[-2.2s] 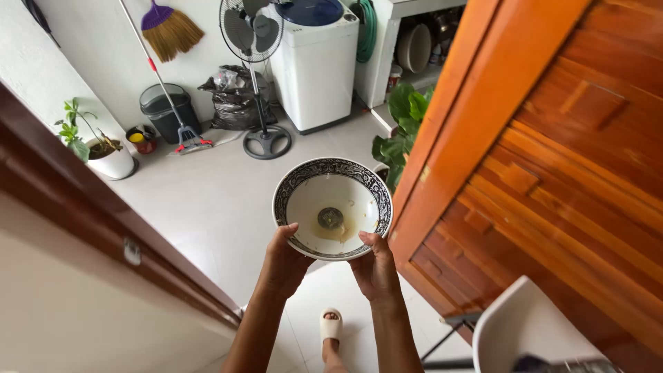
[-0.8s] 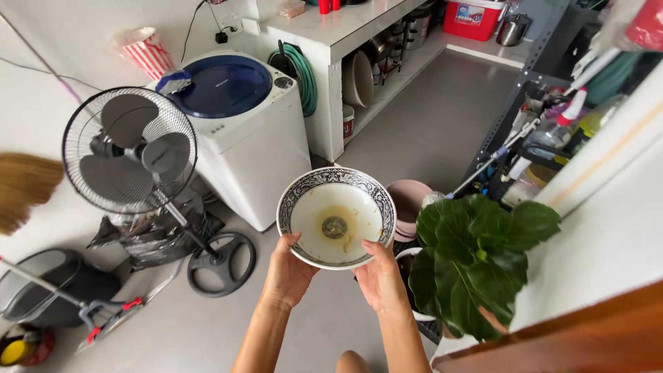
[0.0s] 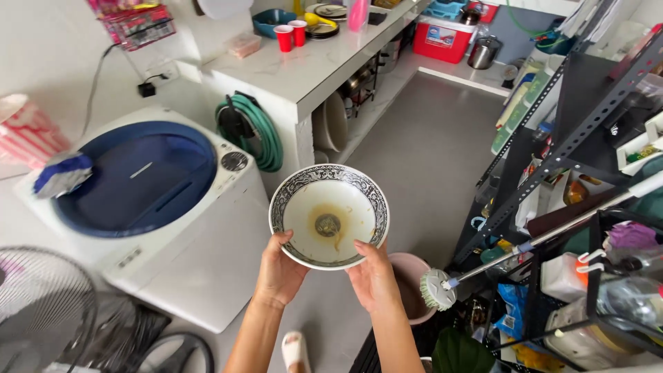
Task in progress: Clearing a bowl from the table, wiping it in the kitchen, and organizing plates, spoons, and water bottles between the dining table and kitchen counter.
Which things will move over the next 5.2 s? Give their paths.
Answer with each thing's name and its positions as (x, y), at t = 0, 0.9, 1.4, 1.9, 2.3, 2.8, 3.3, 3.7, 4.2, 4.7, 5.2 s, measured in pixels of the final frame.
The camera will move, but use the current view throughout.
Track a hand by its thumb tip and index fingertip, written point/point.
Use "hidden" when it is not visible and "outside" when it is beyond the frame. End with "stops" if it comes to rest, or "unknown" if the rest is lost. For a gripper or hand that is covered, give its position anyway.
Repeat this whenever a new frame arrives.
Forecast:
large white bowl with black patterned rim: (328, 217) (359, 89) (372, 40) (359, 39) (352, 50) (348, 56) (348, 55) (349, 36) (350, 34) (350, 34) hidden
left hand: (288, 232)/(306, 220) (338, 81)/(348, 86) (360, 34)/(365, 36) (348, 38)/(350, 39) (345, 49)/(345, 51) (343, 54)/(344, 57) (340, 48)/(342, 55) (330, 25)/(317, 34) (309, 8)/(293, 16) (291, 45)/(273, 57) (301, 107)/(284, 131)
right hand: (359, 245)/(365, 217) (375, 89)/(377, 87) (391, 31)/(388, 33) (375, 28)/(374, 29) (369, 36)/(368, 38) (366, 40)/(364, 43) (366, 38)/(362, 41) (360, 17)/(361, 13) (330, 1)/(324, 3) (294, 21)/(287, 27) (269, 71)/(263, 77)

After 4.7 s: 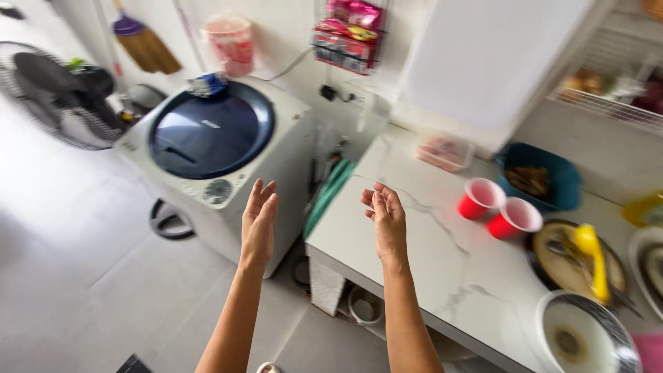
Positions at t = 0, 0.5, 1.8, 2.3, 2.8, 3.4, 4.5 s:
left hand: (273, 197)/(260, 179) (61, 227)/(51, 215) outside outside outside outside unknown
right hand: (378, 192)/(372, 185) (199, 178)/(195, 174) outside outside outside outside outside

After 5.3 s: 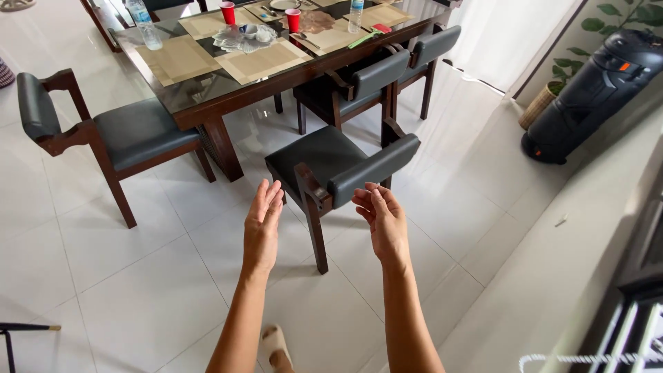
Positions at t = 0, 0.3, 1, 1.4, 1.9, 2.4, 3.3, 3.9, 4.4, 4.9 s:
small blue and white bowl: (248, 32) (248, 32) (248, 32) (248, 32) (248, 32) (248, 32) (254, 40) (255, 56) (249, 39) (232, 18)
crumpled clear plastic bag: (264, 36) (264, 36) (264, 36) (264, 36) (264, 36) (264, 36) (268, 45) (270, 52) (248, 23) (230, 18)
left hand: (277, 198)/(265, 180) (241, 144)/(233, 134) (187, 68)/(180, 65) (188, 33)/(182, 33) (198, 9)/(195, 10) (208, 4)/(205, 4) (249, 43)/(243, 44) (250, 58)/(248, 60) (246, 40)/(244, 43) (226, 23)/(224, 25)
right hand: (376, 190)/(366, 184) (338, 143)/(330, 139) (257, 63)/(253, 63) (246, 28)/(243, 28) (251, 9)/(249, 9) (251, 1)/(251, 2) (266, 47)/(272, 40) (273, 54)/(274, 48) (249, 27)/(252, 19) (235, 7)/(239, 13)

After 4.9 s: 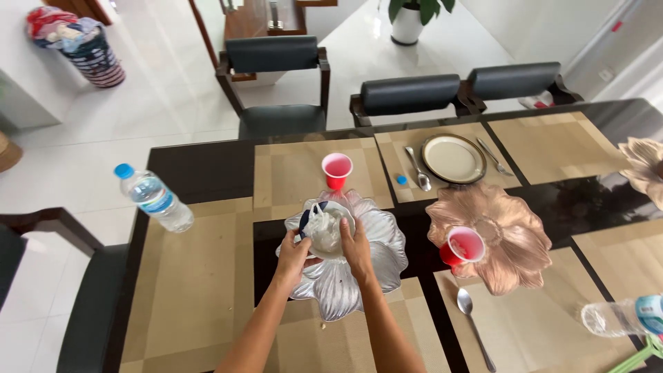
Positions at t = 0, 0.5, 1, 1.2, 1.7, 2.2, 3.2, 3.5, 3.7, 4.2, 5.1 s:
small blue and white bowl: (327, 230) (216, 256) outside outside hidden hidden hidden hidden hidden hidden hidden
crumpled clear plastic bag: (324, 226) (220, 245) outside outside outside hidden hidden hidden hidden hidden hidden
left hand: (310, 239)/(308, 229) (185, 268)/(195, 258) outside outside unknown
right hand: (344, 218)/(349, 215) (229, 240)/(229, 235) outside outside unknown

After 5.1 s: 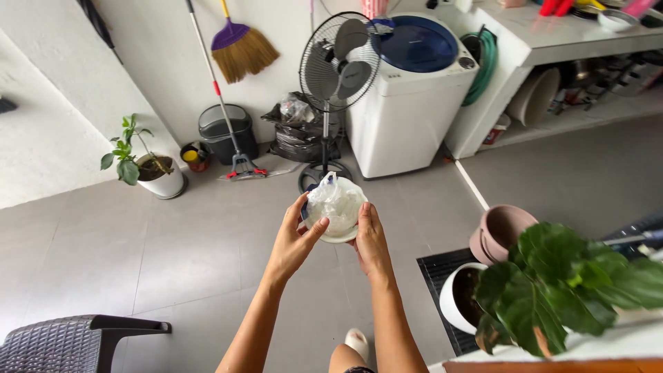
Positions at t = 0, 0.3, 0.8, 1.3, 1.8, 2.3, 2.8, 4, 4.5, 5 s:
small blue and white bowl: (335, 211) (310, 155) (286, 105) (271, 67) (274, 41) (299, 37) (305, 46) (316, 3) (351, 39) (406, 79)
crumpled clear plastic bag: (333, 203) (312, 170) (291, 141) (287, 106) (291, 86) (300, 91) (312, 119) (312, 119) (312, 119) hidden
left hand: (327, 217)/(308, 192) (306, 161)/(287, 146) (288, 102)/(260, 80) (269, 70)/(259, 48) (266, 35)/(266, 30) (280, 37)/(280, 38) (293, 59)/(291, 52) outside (349, 13)/(365, 26) (410, 51)/(420, 64)
right hand: (368, 202)/(351, 199) (333, 144)/(322, 149) (302, 93)/(296, 97) (282, 60)/(279, 65) (285, 34)/(283, 40) (308, 32)/(312, 40) (312, 40)/(317, 53) (320, 6)/(328, 10) (353, 41)/(366, 51) (408, 87)/(421, 96)

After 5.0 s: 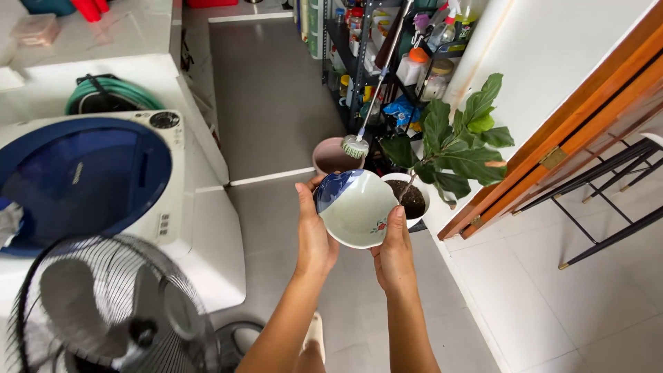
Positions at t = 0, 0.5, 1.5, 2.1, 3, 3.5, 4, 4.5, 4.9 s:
small blue and white bowl: (356, 208) (332, 85) outside outside outside outside outside outside outside
left hand: (295, 186)/(328, 178) (289, 62)/(311, 65) outside outside outside outside outside outside outside
right hand: (403, 207)/(380, 194) (363, 78)/(348, 83) outside outside outside outside outside outside outside

